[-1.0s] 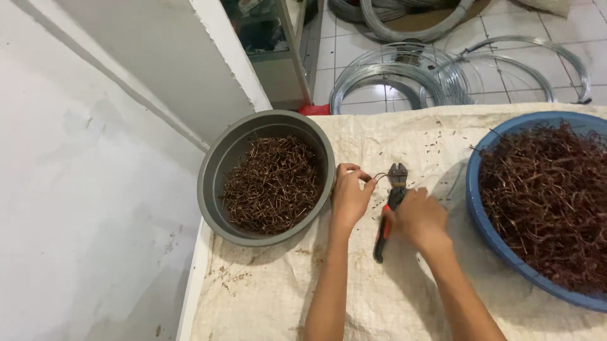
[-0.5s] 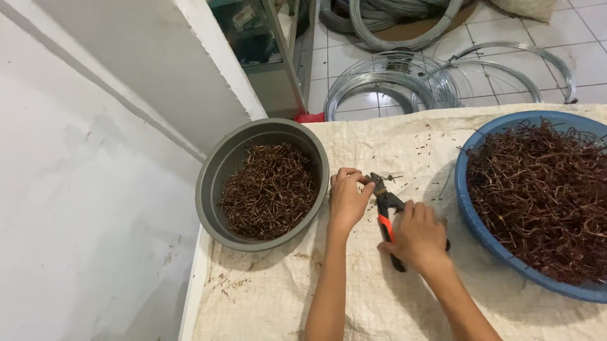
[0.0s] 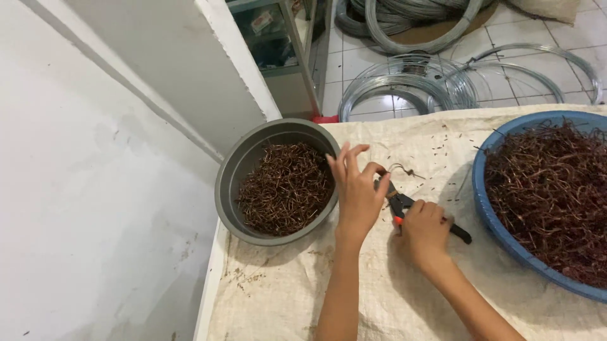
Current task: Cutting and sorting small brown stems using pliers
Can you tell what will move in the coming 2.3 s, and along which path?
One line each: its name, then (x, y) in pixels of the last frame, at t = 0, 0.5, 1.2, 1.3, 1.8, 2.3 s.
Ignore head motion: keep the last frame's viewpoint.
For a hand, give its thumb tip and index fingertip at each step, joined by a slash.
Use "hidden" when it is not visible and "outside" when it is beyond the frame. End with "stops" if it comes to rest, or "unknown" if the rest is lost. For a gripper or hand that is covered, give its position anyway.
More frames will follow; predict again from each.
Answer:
pliers with black and orange handles: (401, 206) (401, 188) (383, 186) (386, 186) (391, 186) (392, 186)
thin curved brown stem: (399, 166) (369, 161) (350, 158) (352, 159) (360, 161) (361, 163)
left hand: (390, 177)/(383, 175) (360, 173)/(354, 171) (341, 167)/(336, 169) (345, 169)/(339, 171) (353, 169)/(348, 172) (355, 172)/(349, 174)
right hand: (414, 213)/(421, 213) (418, 210)/(417, 202) (386, 202)/(399, 196) (388, 194)/(403, 192) (393, 195)/(398, 189) (395, 197)/(400, 193)

